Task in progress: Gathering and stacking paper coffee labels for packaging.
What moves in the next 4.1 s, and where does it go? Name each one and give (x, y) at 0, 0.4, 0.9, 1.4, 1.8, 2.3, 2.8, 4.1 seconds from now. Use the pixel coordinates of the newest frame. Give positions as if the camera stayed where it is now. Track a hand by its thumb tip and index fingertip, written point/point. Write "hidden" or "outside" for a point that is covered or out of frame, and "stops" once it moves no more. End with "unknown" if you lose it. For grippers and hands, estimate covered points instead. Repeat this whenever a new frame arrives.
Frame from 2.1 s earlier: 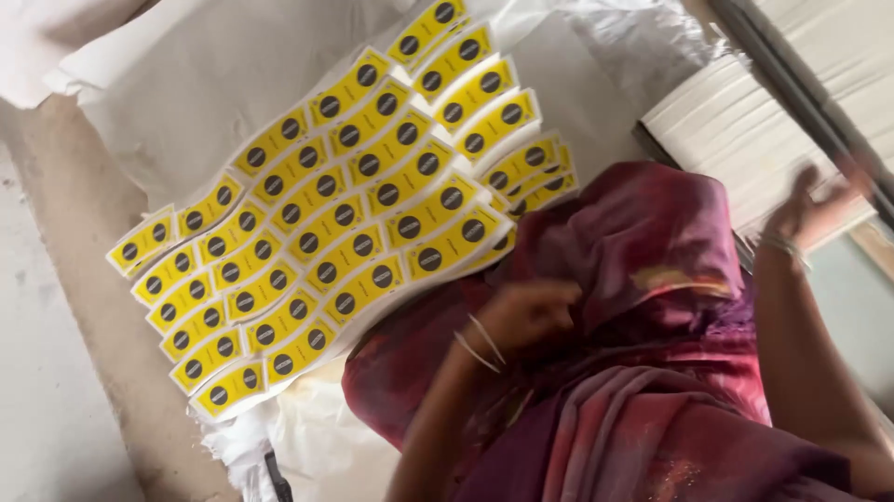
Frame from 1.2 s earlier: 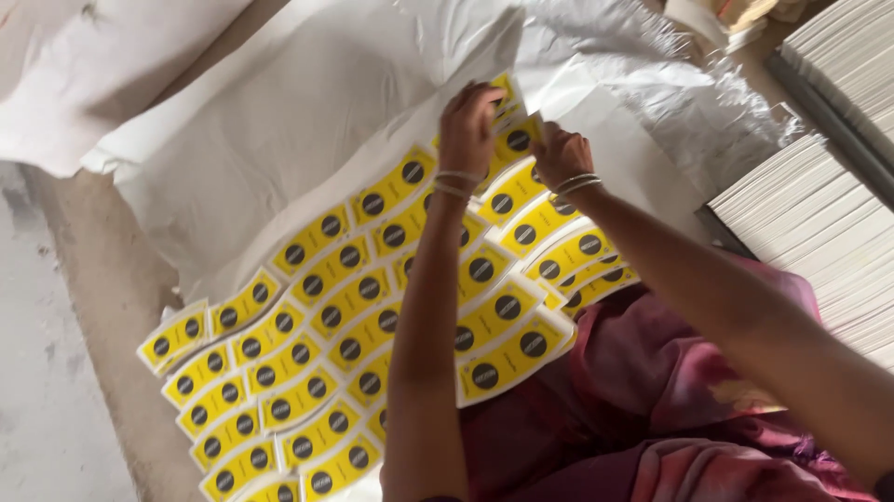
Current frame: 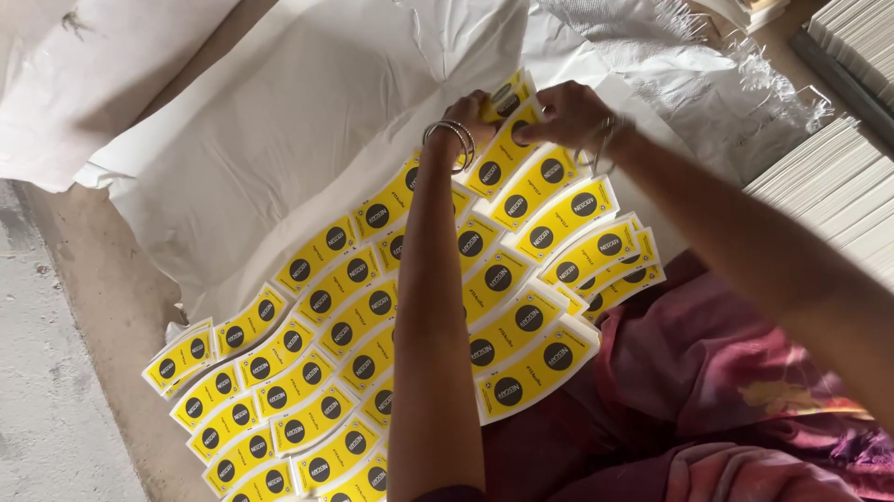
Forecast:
thick stack of yellow labels: (503, 153) (512, 176) (693, 117) (652, 151) stops
small stack of yellow labels: hidden hidden (654, 154) (629, 185) stops
left hand: (503, 126)/(489, 96) (507, 136)/(489, 108) (496, 147)/(477, 103) (488, 153)/(469, 114) (495, 152)/(468, 105) (474, 141)/(448, 141) (463, 137)/(455, 135) (594, 229)/(611, 220)
right hand: (520, 142)/(530, 115) (519, 185)/(521, 160) (706, 135)/(717, 125) (600, 108)/(615, 91) (502, 102)/(509, 88) (507, 96)/(516, 87) unknown

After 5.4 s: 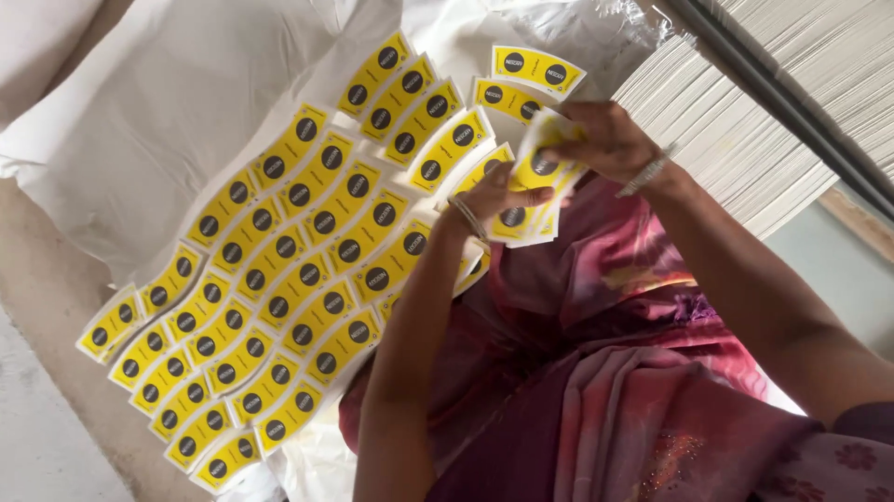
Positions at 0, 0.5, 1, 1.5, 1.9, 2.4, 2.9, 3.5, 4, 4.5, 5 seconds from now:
thin bunch of yellow labels: (538, 174) (526, 225) (519, 182) (537, 71) (532, 52) hidden hidden hidden hidden hidden hidden
left hand: (553, 187)/(560, 167) (537, 197)/(548, 177) (542, 179)/(543, 160) (460, 128)/(448, 107) (484, 135)/(492, 117) (478, 149)/(481, 150) (477, 163)/(498, 150) (498, 237)/(498, 233) (468, 246)/(453, 222) (459, 242)/(453, 218) (460, 260)/(443, 230)
right hand: (554, 152)/(550, 129) (530, 130)/(510, 104) (583, 136)/(568, 129) (576, 66)/(582, 62) (531, 148)/(540, 145) (508, 170)/(518, 154) (502, 190)/(497, 167) (486, 201)/(490, 172) (478, 222)/(495, 193) (467, 197)/(485, 173) (485, 214)/(494, 189)

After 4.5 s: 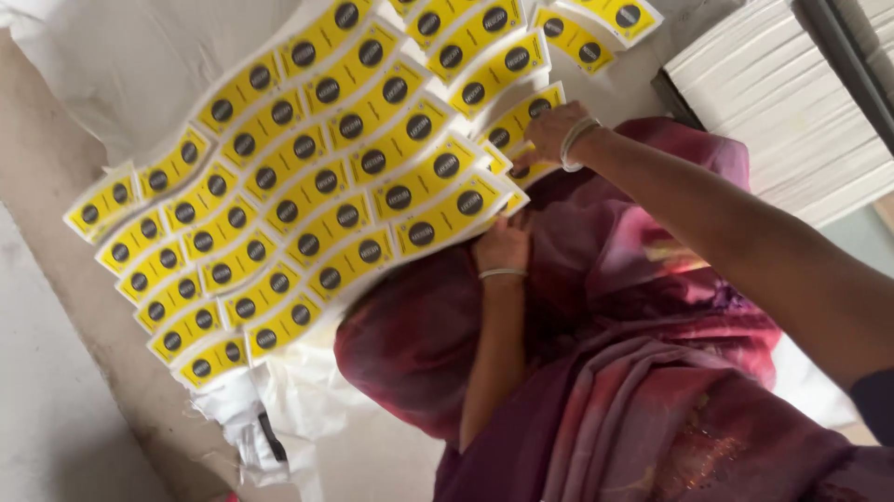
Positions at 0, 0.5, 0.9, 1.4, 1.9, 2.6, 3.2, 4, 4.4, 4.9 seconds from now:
thick stack of yellow labels: (615, 11) (615, 11) (615, 11) (615, 11) (615, 11) outside outside (673, 181) (379, 421) (223, 417)
small stack of yellow labels: (573, 40) (573, 40) (573, 40) (573, 40) (573, 40) (569, 36) (583, 33) (558, 118) hidden hidden
bundle of yellow labels: hidden (538, 174) (554, 170) (630, 187) (628, 27) hidden hidden hidden hidden hidden
left hand: (497, 220)/(492, 192) (497, 240)/(482, 205) (501, 241)/(478, 195) (508, 237)/(479, 196) (606, 143)/(602, 125) (598, 43)/(605, 44) (602, 43)/(600, 48) (538, 71)/(532, 91) (385, 204)/(400, 200) (265, 304)/(270, 278)
right hand: (516, 173)/(537, 149) (531, 195)/(544, 168) (532, 197)/(548, 176) (621, 169)/(629, 168) (611, 14)/(624, 19) (599, 24)/(617, 36) (627, 17)/(638, 15) (710, 109)/(703, 59) (521, 186)/(496, 159) (290, 352)/(231, 278)

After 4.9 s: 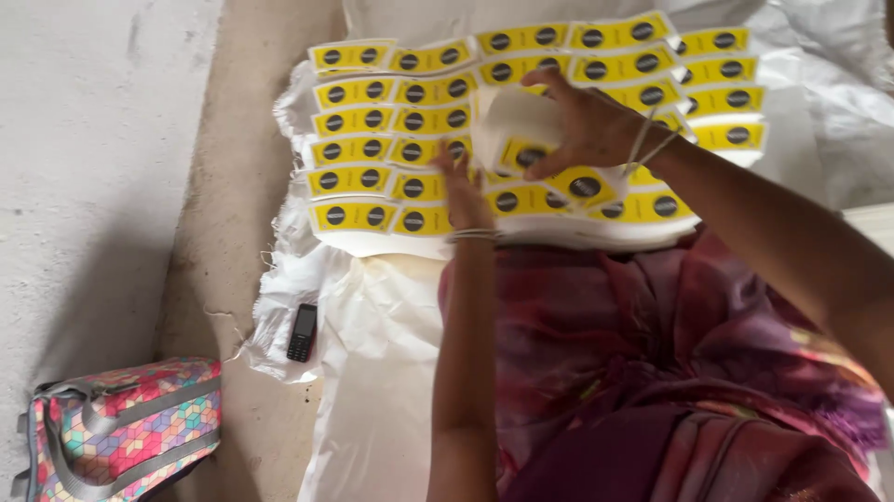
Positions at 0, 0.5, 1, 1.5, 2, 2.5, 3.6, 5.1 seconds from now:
thick stack of yellow labels: (528, 137) (504, 150) (521, 136) (521, 137) (545, 135) (540, 143) (503, 154) (505, 154)
left hand: (452, 155)/(457, 146) (444, 151)/(465, 127) (529, 191)/(489, 93) (536, 190)/(479, 99) (528, 205)/(493, 106) (525, 206)/(497, 107) (465, 187)/(416, 133) (506, 200)/(453, 121)
right hand: (531, 165)/(525, 87) (546, 209)/(513, 115) (551, 185)/(511, 102) (570, 175)/(513, 109) (603, 100)/(602, 81) (596, 87)/(561, 85) (536, 193)/(516, 114) (553, 189)/(524, 121)

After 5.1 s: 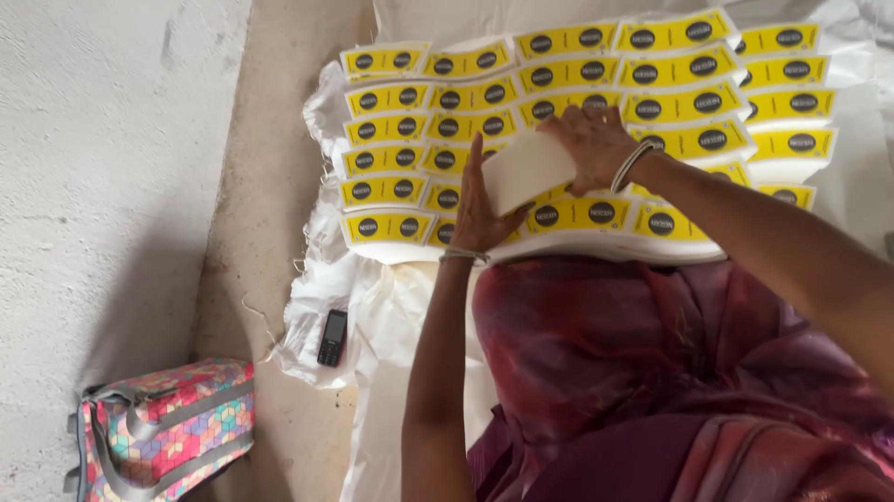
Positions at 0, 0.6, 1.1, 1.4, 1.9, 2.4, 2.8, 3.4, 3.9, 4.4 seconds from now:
thick stack of yellow labels: (528, 173) outside outside outside outside stops
left hand: (530, 210)/(473, 133) (764, 296)/(779, 142) outside outside (820, 359)/(822, 355) (761, 366)/(761, 361) (777, 382)/(781, 370) (828, 357)/(834, 354) (783, 340)/(798, 336) (782, 346)/(797, 340)
right hand: (579, 196)/(547, 127) (715, 307)/(768, 216) outside outside (872, 433)/(889, 452) (829, 394)/outside (831, 404)/outside (850, 387)/(883, 377) (883, 369)/outside outside

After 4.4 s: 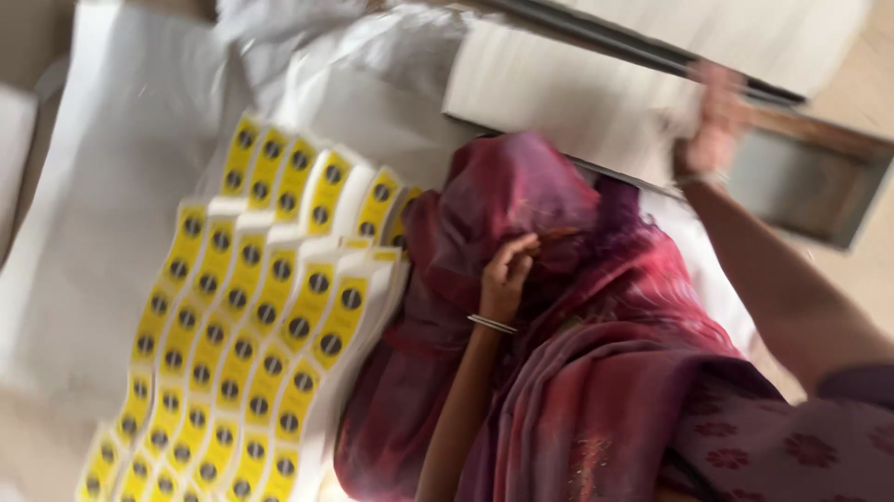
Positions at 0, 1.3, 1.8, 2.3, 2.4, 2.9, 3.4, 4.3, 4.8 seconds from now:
large pile of die-cut label sheets: (230, 370) (247, 397) (234, 423) (218, 446) stops
slim stack of yellow labels: hidden (184, 282) (184, 282) (184, 282) (184, 282) (253, 276) (203, 317) (363, 166) (401, 131)
right hand: (667, 119)/(699, 79) (247, 187)/(235, 173) (248, 241)/(217, 213) (393, 133)/(380, 123) (378, 158)/(363, 148) (349, 195)/(361, 175) (356, 239)/(357, 217) (356, 238)/(343, 212) (417, 113)/(427, 103)

